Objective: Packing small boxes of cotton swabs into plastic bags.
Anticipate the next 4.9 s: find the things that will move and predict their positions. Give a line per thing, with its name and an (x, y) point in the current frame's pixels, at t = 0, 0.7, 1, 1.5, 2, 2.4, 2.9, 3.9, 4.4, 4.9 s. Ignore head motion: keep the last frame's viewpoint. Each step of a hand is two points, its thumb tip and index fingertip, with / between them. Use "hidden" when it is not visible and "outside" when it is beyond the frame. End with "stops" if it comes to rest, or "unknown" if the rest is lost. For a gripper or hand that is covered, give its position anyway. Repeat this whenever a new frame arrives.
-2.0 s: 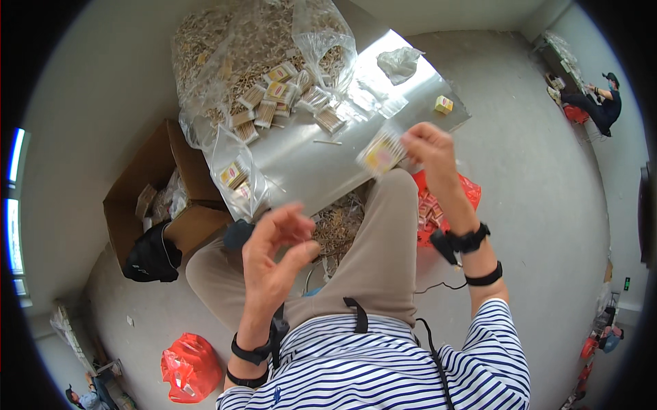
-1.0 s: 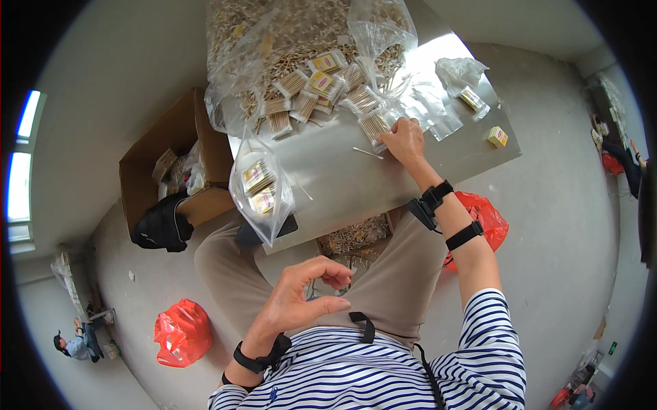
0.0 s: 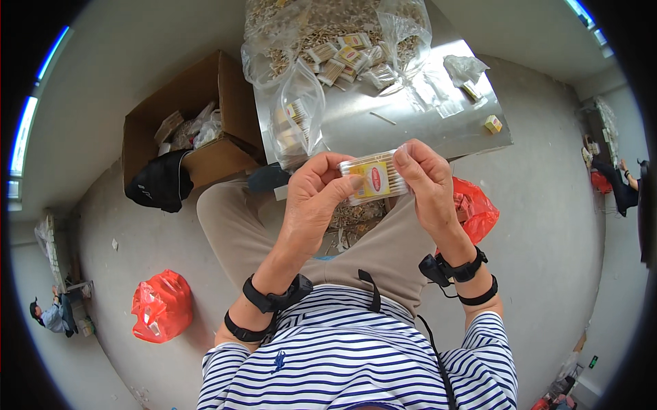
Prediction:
cotton swab pack with yellow label: (374, 178) (302, 101) (274, 107) (266, 134) (306, 86) (356, 155) (364, 148) (374, 136) (315, 83) (288, 107)
clear zip bag holding swab packs: (297, 118) (297, 118) (286, 113) (276, 134) (297, 117) (297, 117) (297, 117) (297, 117) (297, 117) (275, 119)
left hand: (355, 177)/(356, 163) (302, 126)/(281, 121) (287, 124)/(273, 116) (303, 125)/(288, 110) (322, 164)/(303, 142) (364, 169)/(363, 160) (354, 154)/(357, 141) (377, 146)/(374, 143) (294, 120)/(271, 127) (287, 118)/(278, 114)
right hand: (400, 152)/(392, 165) (359, 73)/(376, 85) (308, 79)/(326, 87) (313, 129)/(322, 120) (378, 89)/(380, 94) (383, 171)/(386, 153) (368, 156)/(367, 146) (406, 136)/(400, 145) (365, 61)/(373, 67) (304, 91)/(315, 92)

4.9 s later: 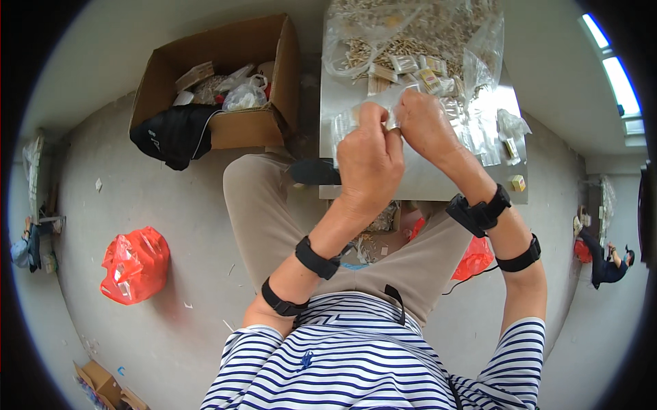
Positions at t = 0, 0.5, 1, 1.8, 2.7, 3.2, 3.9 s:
cotton swab pack with yellow label: (391, 117) (374, 144) (366, 144) (373, 138) stops
cotton swab pack with yellow label: hidden hidden hidden (444, 106) (486, 223) (492, 259) (484, 234)
clear zip bag holding swab packs: (368, 121) (383, 141) (381, 141) (388, 134) stops
left hand: (386, 128)/(381, 120) (358, 129)/(347, 114) (340, 133)/(333, 121) (332, 180)/(334, 180) (455, 196)/(447, 198) (461, 209)/(452, 213) (451, 216)/(448, 218)
right hand: (398, 103)/(406, 108) (394, 139)/(399, 135) (383, 141)/(388, 134) (430, 120)/(448, 111) (475, 222)/(465, 208) (479, 240)/(468, 219) (485, 209)/(470, 215)

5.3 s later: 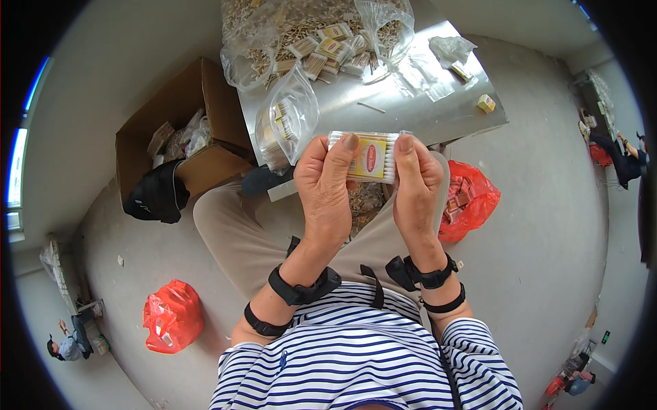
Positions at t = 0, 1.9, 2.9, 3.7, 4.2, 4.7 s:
cotton swab pack with yellow label: (365, 158) (381, 190) (376, 219) (388, 201) (385, 198) (381, 208)
left hand: (347, 138)/(353, 150) (328, 125)/(367, 153) (391, 250)/(410, 218) (372, 233)/(394, 180) (366, 207)/(386, 184) (388, 240)/(396, 201)
right hand: (406, 141)/(388, 160) (425, 167)/(408, 188) (378, 181)/(355, 190) (396, 165)/(374, 178) (398, 154)/(374, 170) (389, 159)/(371, 174)

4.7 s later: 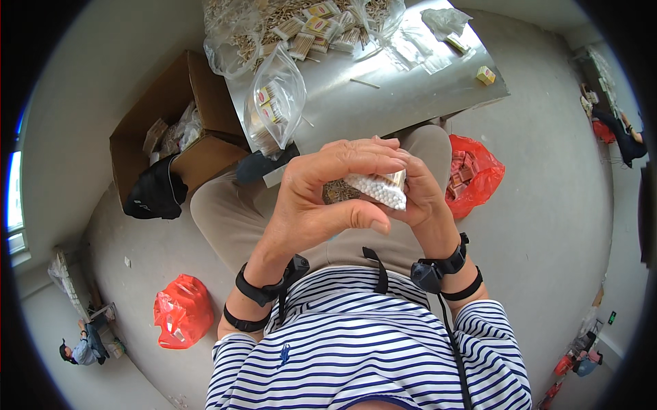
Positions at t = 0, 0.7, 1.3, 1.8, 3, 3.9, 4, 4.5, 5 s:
cotton swab pack with yellow label: (378, 188) (380, 126) (371, 120) (363, 115) (355, 194) (351, 195) (354, 204) (389, 90) (392, 59)
left hand: (386, 223)/(393, 179) (335, 190)/(328, 164) (264, 196)/(259, 186) (323, 202)/(307, 163) (349, 244)/(355, 167) (358, 231)/(359, 180) (359, 228)/(363, 189) (329, 214)/(317, 179) (286, 192)/(279, 175)
right hand: (385, 135)/(367, 152) (391, 105)/(397, 122) (331, 82)/(346, 89) (372, 89)/(364, 105) (358, 155)/(338, 168) (354, 154)/(343, 172) (352, 150)/(340, 167) (409, 75)/(405, 93) (405, 59)/(420, 67)

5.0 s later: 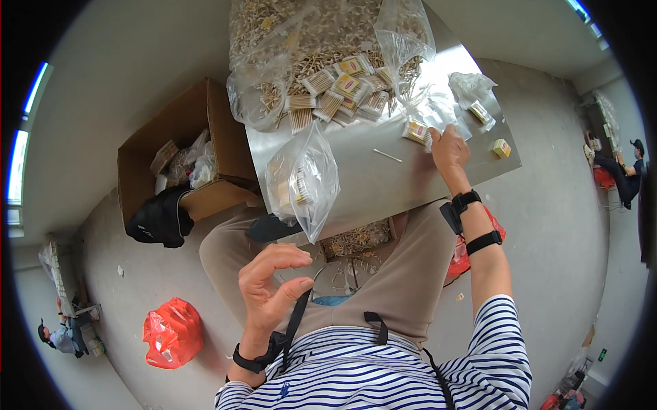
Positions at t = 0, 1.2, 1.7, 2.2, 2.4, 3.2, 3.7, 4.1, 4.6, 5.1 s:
cotton swab pack with yellow label: (351, 88) (395, 259) (383, 253) (411, 247) (408, 262) (386, 208) (377, 188) (370, 281) (372, 298) (371, 301)
left hand: (311, 284)/(305, 266) (387, 253)/(378, 243) (347, 252)/(373, 258) (376, 280)/(384, 257) (399, 291)/(394, 250) (306, 275)/(302, 259) (331, 288)/(319, 254) (379, 325)/(383, 254) (385, 324)/(405, 302) (386, 326)/(405, 289)
right hand: (429, 128)/(442, 137) (404, 282)/(401, 254) (429, 247)/(417, 262) (434, 224)/(413, 239) (420, 228)/(397, 241) (367, 167)/(383, 180) (379, 166)/(388, 178) (376, 235)/(359, 245) (369, 253)/(362, 271) (371, 256)/(358, 271)

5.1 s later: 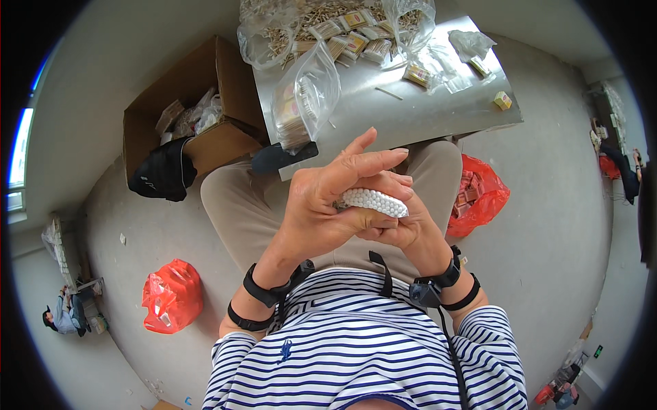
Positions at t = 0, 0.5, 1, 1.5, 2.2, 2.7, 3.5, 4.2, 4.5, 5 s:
cotton swab pack with yellow label: (373, 202) (380, 186) (356, 166) (408, 136) (312, 100) (309, 113) (289, 117) stops
cotton swab pack with yellow label: (355, 44) (355, 44) (355, 44) (355, 44) (355, 44) (355, 44) (355, 44) (341, 51) (398, 81) (397, 158)
clear zip bag holding swab packs: (306, 98) (306, 98) (306, 98) (306, 98) (290, 107) (281, 110) (302, 103) stops
left hand: (390, 220)/(407, 157) (368, 192)/(377, 173) (342, 155)/(340, 144) (317, 153)/(311, 139) (316, 128)/(311, 134) (323, 128)/(318, 133) (312, 145)/(308, 148) (278, 147)/(274, 146) (315, 147)/(306, 133) (387, 175)/(381, 145)
right hand: (372, 168)/(359, 180) (391, 146)/(381, 181) (393, 161)/(392, 144) (443, 135)/(439, 128) (332, 79)/(335, 85) (333, 93)/(331, 98) (353, 41)/(357, 42) (341, 38)/(338, 35) (408, 67)/(400, 61) (417, 149)/(410, 139)

